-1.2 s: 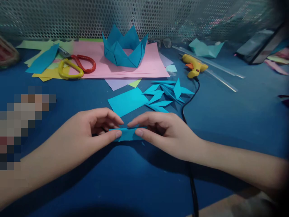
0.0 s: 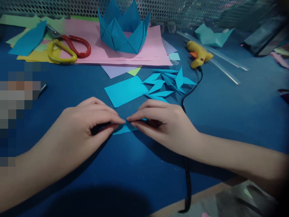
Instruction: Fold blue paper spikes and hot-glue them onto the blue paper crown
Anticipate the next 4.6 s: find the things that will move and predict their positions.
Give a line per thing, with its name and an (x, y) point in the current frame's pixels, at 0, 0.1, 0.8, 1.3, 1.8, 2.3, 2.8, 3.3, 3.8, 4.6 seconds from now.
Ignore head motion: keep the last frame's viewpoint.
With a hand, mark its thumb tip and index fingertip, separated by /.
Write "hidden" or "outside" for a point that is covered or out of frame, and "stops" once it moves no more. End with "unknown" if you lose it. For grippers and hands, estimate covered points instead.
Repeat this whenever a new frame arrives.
left hand: (118, 124)/(124, 128) (117, 124)/(124, 129) (114, 133)/(126, 132) (119, 132)/(126, 133) (118, 132)/(126, 131) (118, 132)/(124, 129) (115, 133)/(123, 129) (112, 134)/(125, 127) (112, 134)/(128, 131) unknown
right hand: (133, 122)/(128, 122) (133, 121)/(128, 121) (136, 118)/(127, 121) (137, 120)/(124, 121) (139, 118)/(123, 120) (138, 119)/(123, 121) (142, 120)/(129, 120) (154, 125)/(146, 125) (155, 126)/(143, 127) (134, 123)/(144, 121)

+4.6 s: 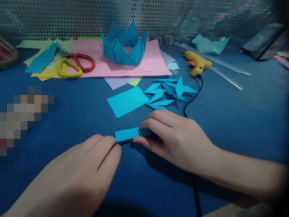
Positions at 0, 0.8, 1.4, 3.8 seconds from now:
small folded blue paper piece: (133, 134) (139, 153) (141, 161) (143, 156)
right hand: (136, 136)/(145, 133) (138, 140)/(131, 139) (136, 146)/(130, 148) (145, 171)/(157, 150)

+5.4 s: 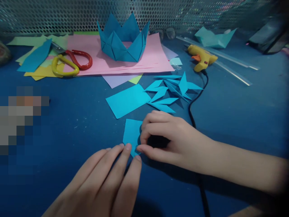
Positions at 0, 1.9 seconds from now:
left hand: (116, 191)/(138, 160) (121, 181)/(135, 161)
right hand: (137, 146)/(144, 149) (146, 163)/(142, 156)

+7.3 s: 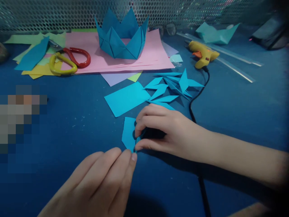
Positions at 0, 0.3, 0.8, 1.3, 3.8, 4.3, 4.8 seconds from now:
small folded blue paper piece: (132, 134) (132, 134) (133, 133) (134, 135) (130, 136) (136, 137) (140, 132)
left hand: (121, 181)/(137, 163) (125, 186)/(139, 163) (125, 197)/(138, 167) (140, 197)/(149, 176) unknown
right hand: (134, 146)/(137, 139) (136, 138)/(141, 137) (134, 137)/(142, 135) (148, 121)/(124, 120) (133, 143)/(135, 148) (141, 142)/(133, 135) (132, 137)/(120, 121)

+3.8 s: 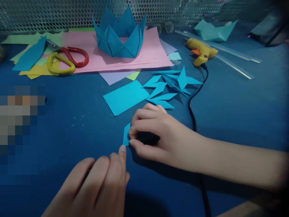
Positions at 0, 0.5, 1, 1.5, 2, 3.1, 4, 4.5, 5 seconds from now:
small folded blue paper piece: (129, 134) (135, 134) (138, 130) (141, 131) (146, 140) (148, 141) (153, 139) (153, 137) (143, 134)
right hand: (131, 141)/(134, 146) (140, 139)/(131, 133) (131, 135)/(118, 119) (133, 131)/(128, 129) (139, 130)/(133, 131) (150, 136)/(145, 138) (153, 128)/(157, 135) (158, 127)/(163, 132) (149, 153)/(167, 137)

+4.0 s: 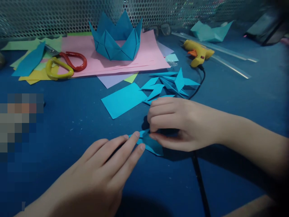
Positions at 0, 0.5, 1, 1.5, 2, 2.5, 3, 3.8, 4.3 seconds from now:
small folded blue paper piece: (150, 142) (150, 140) (140, 138) (131, 146) (129, 149) (129, 152) (129, 150) (129, 152) (130, 152)
left hand: (122, 171)/(144, 149) (127, 175)/(145, 147) (123, 173)/(137, 156) (138, 202)/(148, 186) (136, 199)/(146, 189) (132, 207)/(147, 191) (131, 194)/(142, 176) (127, 187)/(138, 163) (129, 188)/(141, 160)
right hand: (150, 132)/(154, 139) (154, 131)/(160, 135) (146, 157)/(164, 140) (138, 143)/(140, 134) (135, 141)/(137, 144) (131, 134)/(134, 137) (134, 137)/(134, 139) (138, 148)/(136, 150) (138, 140)/(132, 142)

